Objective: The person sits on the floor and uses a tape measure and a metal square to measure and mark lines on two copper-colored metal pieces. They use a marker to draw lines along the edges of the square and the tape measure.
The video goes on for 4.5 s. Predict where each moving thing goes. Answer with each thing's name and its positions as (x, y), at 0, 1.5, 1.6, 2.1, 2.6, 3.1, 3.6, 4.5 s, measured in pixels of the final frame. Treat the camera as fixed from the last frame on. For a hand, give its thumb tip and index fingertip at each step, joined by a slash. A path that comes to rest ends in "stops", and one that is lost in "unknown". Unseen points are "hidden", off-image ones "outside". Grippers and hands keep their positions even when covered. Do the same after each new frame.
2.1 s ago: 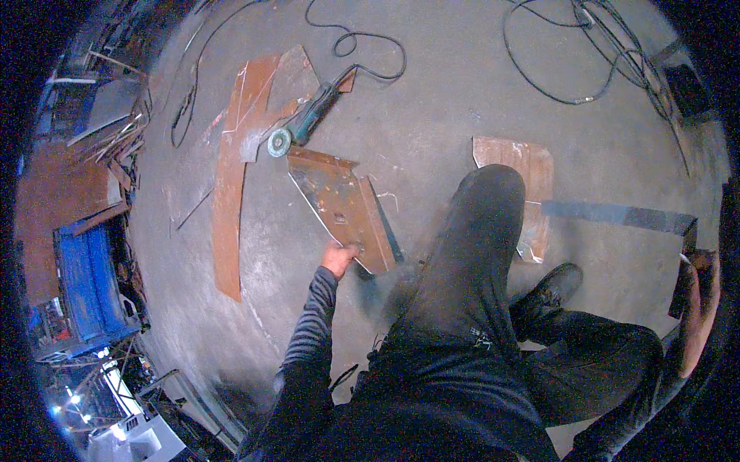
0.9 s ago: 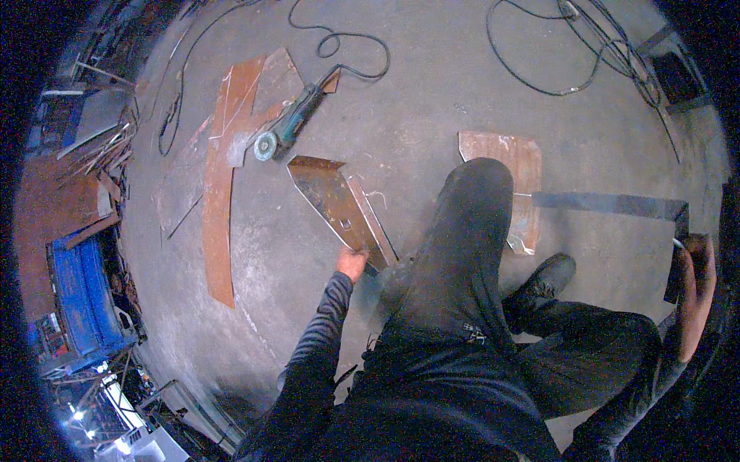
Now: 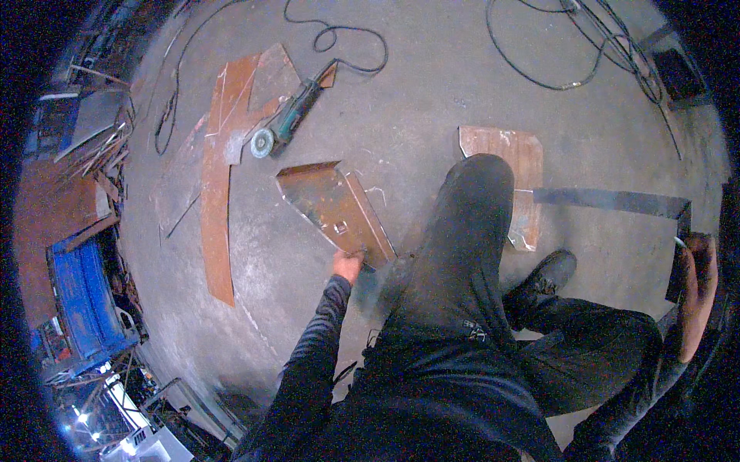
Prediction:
rusty orange flanged metal plate: (336, 209) (391, 192) (390, 189) (390, 186) (344, 191) (330, 192) (361, 183) (395, 169)
L-shaped metal square: (635, 202) (630, 205) (629, 202) (631, 201) (627, 195) (629, 198) (626, 196) (570, 190)
small white chalk marker: (680, 241) (677, 249) (677, 246) (680, 246) (677, 236) (680, 240) (679, 240) (636, 255)
left hand: (361, 256)/(360, 250) (387, 254)/(359, 235) (387, 252)/(360, 234) (395, 258)/(362, 232) (362, 268)/(355, 244) (361, 266)/(365, 258) (386, 254)/(359, 231) (474, 192)/(473, 162)
right hand: (693, 257)/(700, 238) (687, 259)/(689, 244) (685, 256)/(687, 243) (691, 255)/(692, 249) (690, 250)/(697, 231) (691, 257)/(705, 234) (690, 255)/(702, 232) (640, 267)/(643, 264)

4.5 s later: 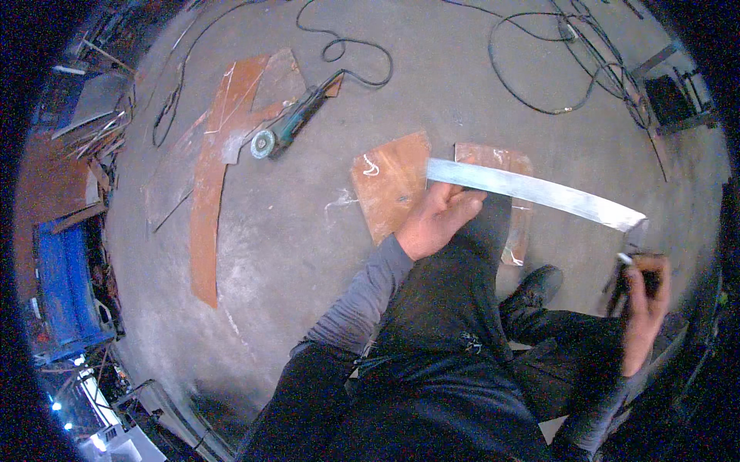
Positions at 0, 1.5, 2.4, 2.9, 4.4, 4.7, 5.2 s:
L-shaped metal square: (564, 199) (373, 217) stops
small white chalk marker: (626, 259) (446, 212) (430, 210) (431, 209) hidden hidden hidden
left hand: (474, 199)/(474, 172) (375, 230)/(373, 225) (382, 218)/(382, 211) stops
right hand: (630, 269)/(633, 267) (451, 210)/(451, 210) (432, 208)/(436, 211) (433, 207)/(437, 210) (395, 218)/(401, 214) stops

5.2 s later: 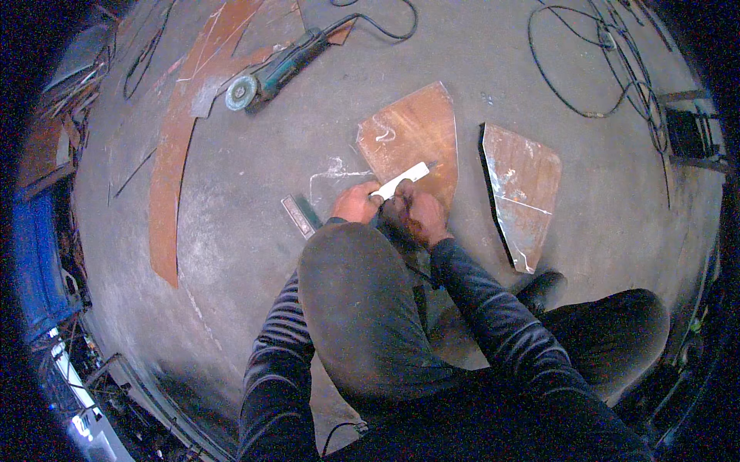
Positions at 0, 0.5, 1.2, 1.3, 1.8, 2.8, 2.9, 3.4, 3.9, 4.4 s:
L-shaped metal square: (369, 200) (369, 199) (368, 200) (369, 199) (366, 201) (487, 148) (494, 163) (489, 182) stops
small white chalk marker: hidden hidden hidden hidden hidden (541, 248) (536, 244) (530, 238) stops
left hand: (380, 198)/(378, 190) (381, 197)/(382, 189) (380, 198)/(379, 190) (381, 197)/(381, 189) (377, 201)/(374, 193) (516, 159)/(510, 148) (517, 176)/(514, 166) (508, 192)/(506, 184) stops
right hand: (397, 200)/(401, 196) (396, 185)/(400, 181) (399, 198)/(400, 198) (399, 196)/(401, 195) (400, 164)/(405, 154) (544, 253)/(542, 255) (540, 246)/(537, 248) (532, 241)/(530, 241) stops

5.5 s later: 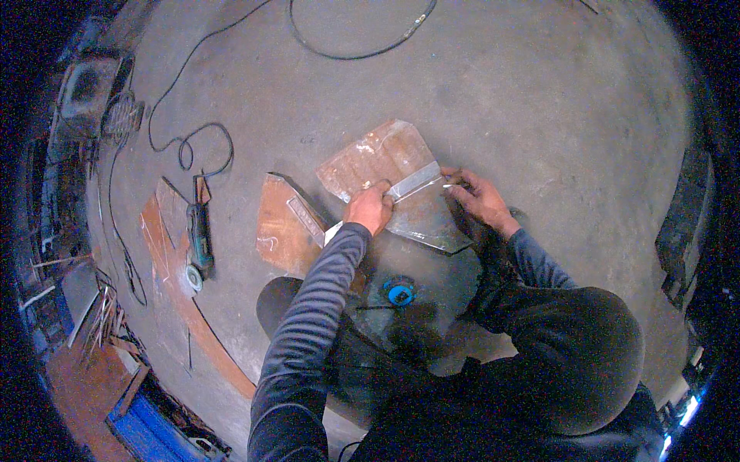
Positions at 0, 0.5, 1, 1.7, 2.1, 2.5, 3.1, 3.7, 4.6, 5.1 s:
L-shaped metal square: (369, 207) (371, 206) (374, 208) (374, 208) (376, 206) (363, 194) (359, 194) (361, 189) stops
small white chalk marker: (447, 186) (440, 188) (407, 200) (407, 199) (438, 182) (413, 197) (397, 190) (438, 170) (438, 170) (405, 182)
left hand: (390, 197)/(387, 188) (391, 198)/(388, 190) (393, 199)/(391, 187) (394, 195)/(393, 186) (395, 196)/(393, 187) (384, 182)/(379, 174) stops
right hand: (453, 190)/(447, 179) (444, 195)/(446, 186) (410, 204)/(416, 199) (410, 200)/(414, 194) (433, 193)/(437, 186) (417, 199)/(418, 190) (414, 203)/(416, 196) (444, 172)/(445, 168) (443, 172)/(437, 154) (406, 183)/(410, 180)

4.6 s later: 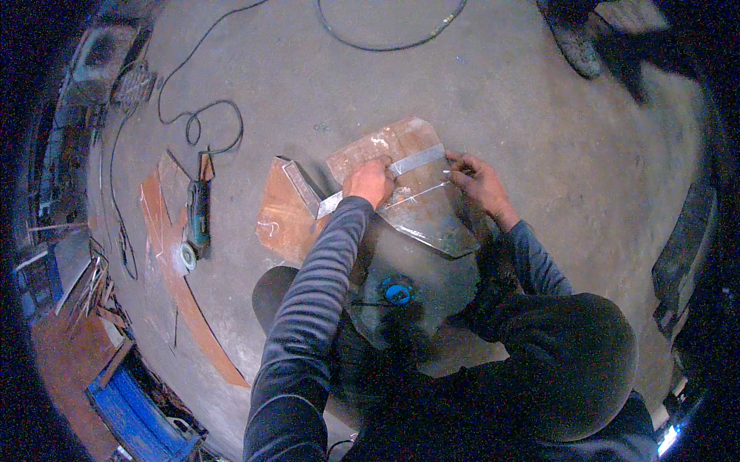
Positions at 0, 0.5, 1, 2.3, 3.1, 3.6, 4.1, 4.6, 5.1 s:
L-shaped metal square: (368, 182) (369, 183) (371, 183) (380, 189) (407, 192) stops
small white chalk marker: (447, 172) (414, 181) (405, 173) hidden hidden hidden hidden hidden hidden
left hand: (389, 176)/(388, 166) (392, 177)/(390, 165) (389, 175)/(390, 168) (378, 162)/(375, 162) (397, 175)/(386, 141) (389, 177)/(389, 139) (395, 181)/(388, 140) (399, 188)/(388, 141) (404, 197)/(387, 140)
right hand: (452, 175)/(448, 156) (416, 182)/(419, 180) (409, 178)/(416, 172) (421, 264)/(423, 263) (427, 251)/(430, 259) (424, 248)/(409, 235) (426, 249)/(411, 236) stops

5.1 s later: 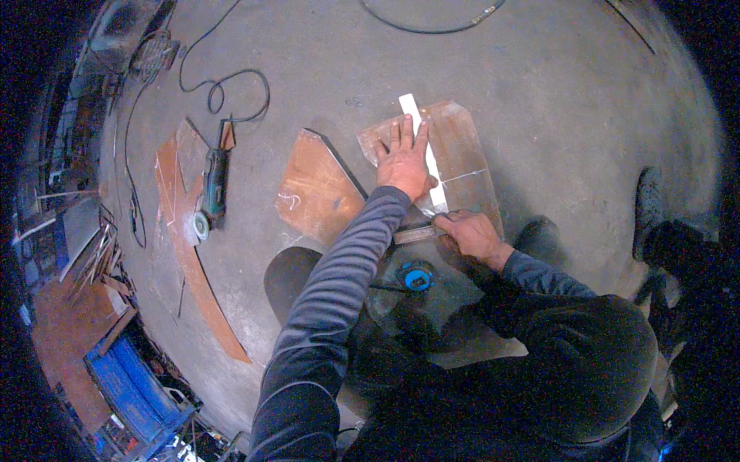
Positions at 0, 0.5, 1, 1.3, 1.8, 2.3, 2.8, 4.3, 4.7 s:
left hand: (433, 182)/(422, 123) (432, 181)/(418, 122) (432, 182)/(414, 123) (431, 182)/(414, 123) (418, 171)/(413, 123) (422, 173)/(414, 123) unknown

